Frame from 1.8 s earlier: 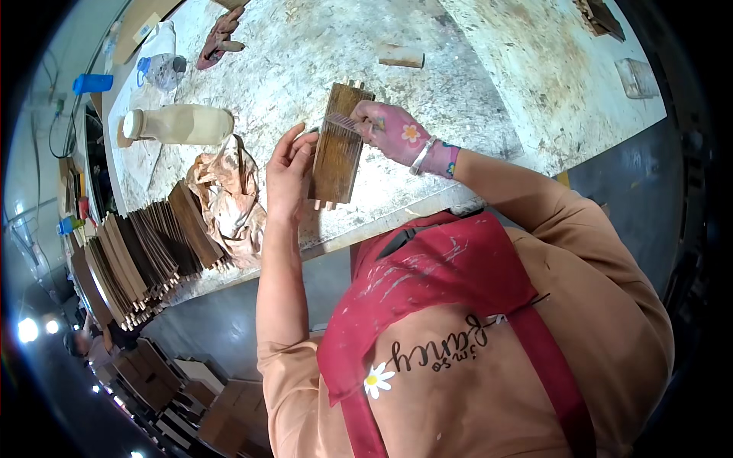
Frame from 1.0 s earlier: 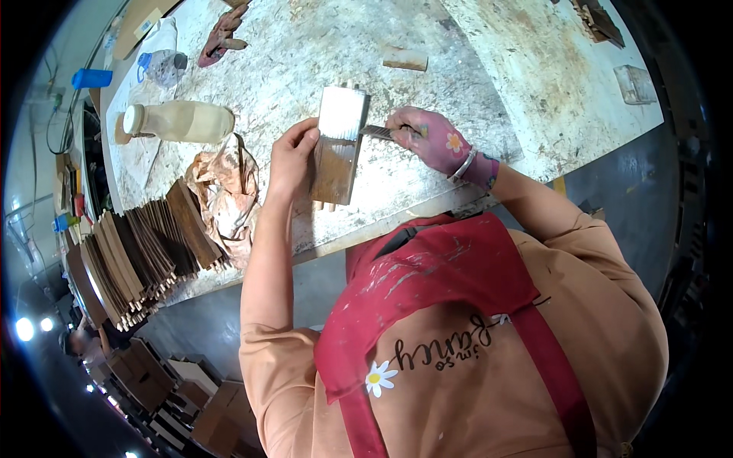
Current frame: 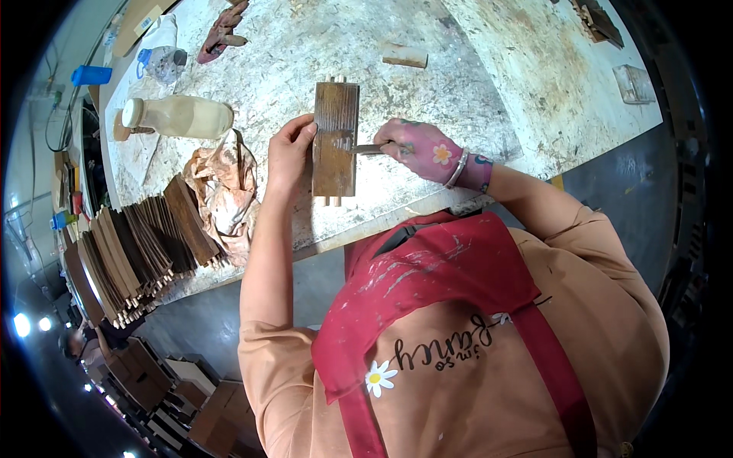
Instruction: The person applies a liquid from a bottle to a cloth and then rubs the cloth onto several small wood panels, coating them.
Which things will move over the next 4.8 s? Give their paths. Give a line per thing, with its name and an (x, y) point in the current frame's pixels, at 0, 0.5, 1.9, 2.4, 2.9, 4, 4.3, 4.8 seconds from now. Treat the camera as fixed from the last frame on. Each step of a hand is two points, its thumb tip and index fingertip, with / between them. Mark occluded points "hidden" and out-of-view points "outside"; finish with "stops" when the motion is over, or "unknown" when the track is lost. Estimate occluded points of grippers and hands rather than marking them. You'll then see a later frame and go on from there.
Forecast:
flat metal scraper blade: (369, 149) (348, 164) (343, 174) (342, 171) (343, 173) (360, 180) stops
left hand: (313, 124)/(316, 117) (343, 121)/(339, 86) unknown
right hand: (385, 149)/(380, 145) (375, 164)/(355, 159) (369, 174)/(349, 172) (365, 177)/(345, 169) (370, 172)/(348, 169) (380, 188)/(373, 180) (383, 192)/(373, 180) (387, 190)/(377, 182)

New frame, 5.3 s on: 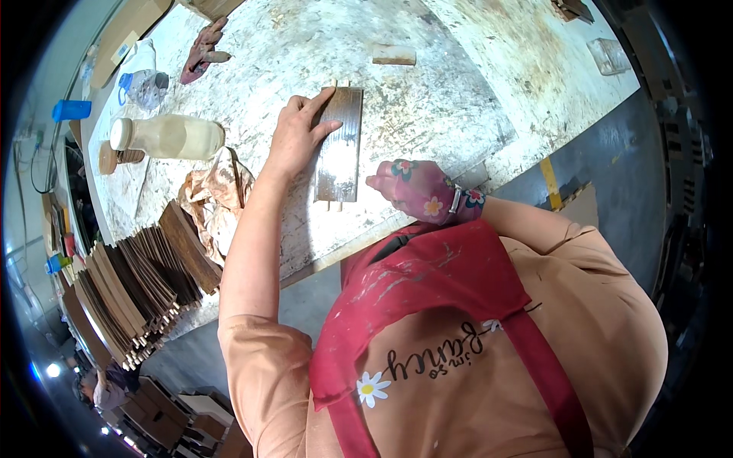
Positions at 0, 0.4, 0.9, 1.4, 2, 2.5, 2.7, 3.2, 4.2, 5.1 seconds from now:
flat metal scraper blade: (365, 184) (367, 179) (366, 181) (360, 169) (364, 179) (365, 177) (363, 182) (355, 184) (357, 175) (348, 180)
right hand: (389, 192)/(377, 184) (389, 189)/(377, 182) (393, 192)/(373, 180) (384, 183)/(370, 174) (387, 187)/(374, 181) (388, 186)/(374, 178) (386, 190)/(375, 183) (378, 188)/(365, 183) (377, 181)/(354, 173) (370, 184)/(352, 177)

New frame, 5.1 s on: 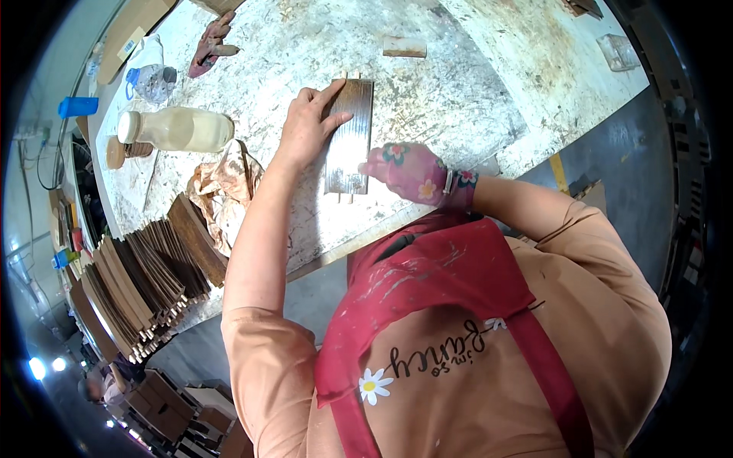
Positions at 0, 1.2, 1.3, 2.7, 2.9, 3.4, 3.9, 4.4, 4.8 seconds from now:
right hand: (381, 177)/(363, 170) (375, 157)/(351, 155) (376, 158)/(352, 156) (366, 162)/(349, 161) (372, 164)/(351, 166) (368, 162)/(356, 159) (388, 176)/(361, 172) (387, 182)/(364, 174) (390, 181)/(367, 172)

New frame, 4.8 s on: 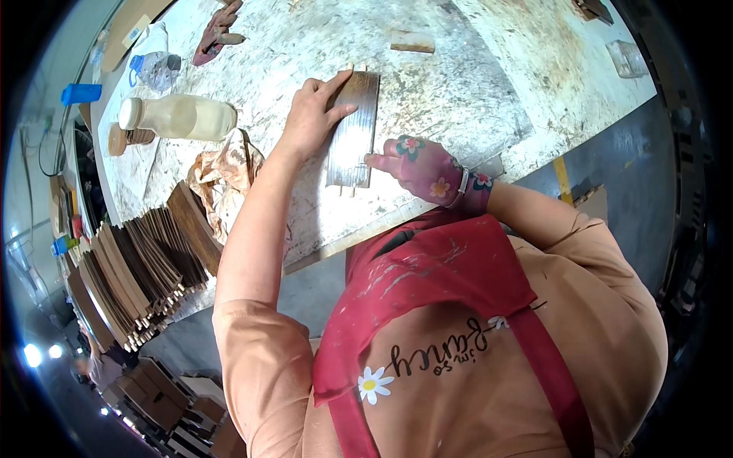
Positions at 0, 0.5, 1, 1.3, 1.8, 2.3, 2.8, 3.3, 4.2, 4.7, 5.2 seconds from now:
flat metal scraper blade: (365, 164) (368, 162) (368, 162) (365, 158) (363, 158) (350, 155) (354, 165) (349, 161) (366, 160) (363, 175) (364, 171)
left hand: (354, 109)/(348, 73) (354, 109)/(348, 73) (354, 109)/(348, 72) (355, 109)/(349, 73) (354, 108)/(347, 73) (353, 111)/(347, 74) (348, 112)/(346, 76) (351, 114)/(349, 76) (347, 132)/(329, 89) (352, 147)/(331, 97) (353, 144)/(332, 94)
right hand: (393, 176)/(370, 166) (399, 176)/(374, 164) (397, 174)/(373, 163) (394, 168)/(369, 159) (386, 159)/(365, 158) (381, 145)/(356, 152) (376, 150)/(356, 165) (373, 147)/(357, 159) (395, 163)/(368, 155) (396, 175)/(365, 166) (392, 172)/(366, 163)

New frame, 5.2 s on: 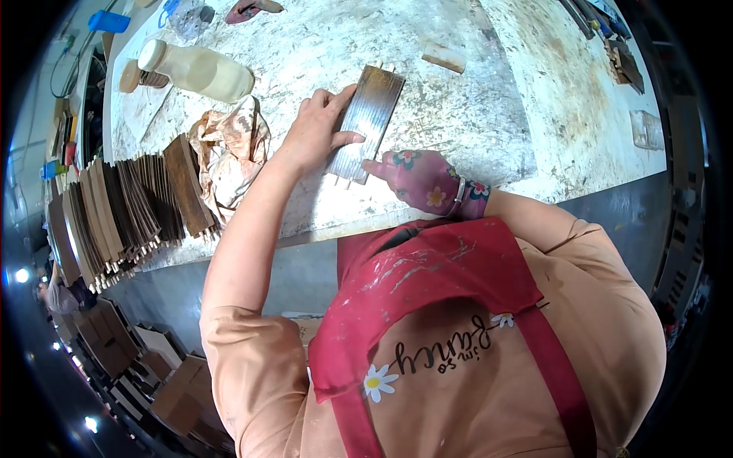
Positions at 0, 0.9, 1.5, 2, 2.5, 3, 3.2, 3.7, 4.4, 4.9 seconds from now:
dark wood panel with dowel pegs: (365, 125) (364, 126) (364, 125) (363, 126) (359, 131) (361, 140) (361, 143) stops
flat metal scraper blade: (363, 169) (366, 171) (365, 151) (356, 172) (355, 85) (357, 76) (352, 79) (375, 150) (344, 244) (402, 178)
stained crumpled cloth: (229, 152) (229, 152) (229, 152) (229, 152) (234, 155) (350, 138) (318, 246) (309, 279) (282, 283) (261, 146)
left hand: (360, 141)/(352, 87) (359, 140)/(351, 88) (358, 125)/(352, 87) (358, 127)/(351, 89) (254, 166)/(236, 146) (367, 180)/(370, 151) (327, 284)/(330, 262) (294, 264)/(291, 253) (261, 293)/(260, 284) (268, 146)/(243, 128)
right hand: (390, 177)/(367, 162) (394, 179)/(369, 163) (393, 159)/(369, 146) (387, 176)/(362, 162) (364, 93)/(353, 77) (361, 79)/(353, 66) (357, 88)/(348, 75) (384, 159)/(365, 141) (366, 254)/(336, 230) (414, 188)/(402, 177)

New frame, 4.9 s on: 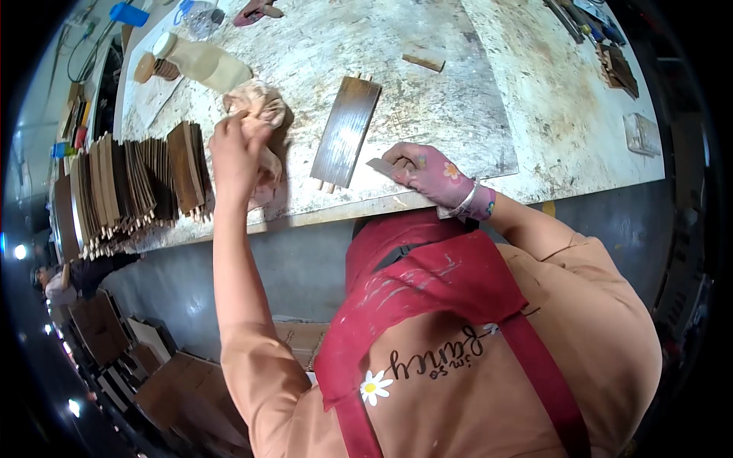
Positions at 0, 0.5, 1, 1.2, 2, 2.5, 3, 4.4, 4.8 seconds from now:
flat metal scraper blade: (383, 167) (353, 156) (347, 168) (348, 168) (358, 168) (355, 182) (384, 154) (361, 162) (360, 159)
left hand: (262, 130)/(242, 112) (359, 118)/(363, 88) (359, 119)/(362, 89) (358, 119)/(361, 89) (357, 119)/(360, 88) (358, 118)/(360, 88) (356, 116)/(350, 83) unknown
right hand: (393, 177)/(383, 167) (373, 168)/(357, 156) (370, 175)/(353, 163) (370, 175)/(354, 165) (380, 182)/(364, 168) (375, 196)/(361, 183) (392, 167)/(382, 153) (388, 174)/(366, 161) (384, 170)/(364, 159)

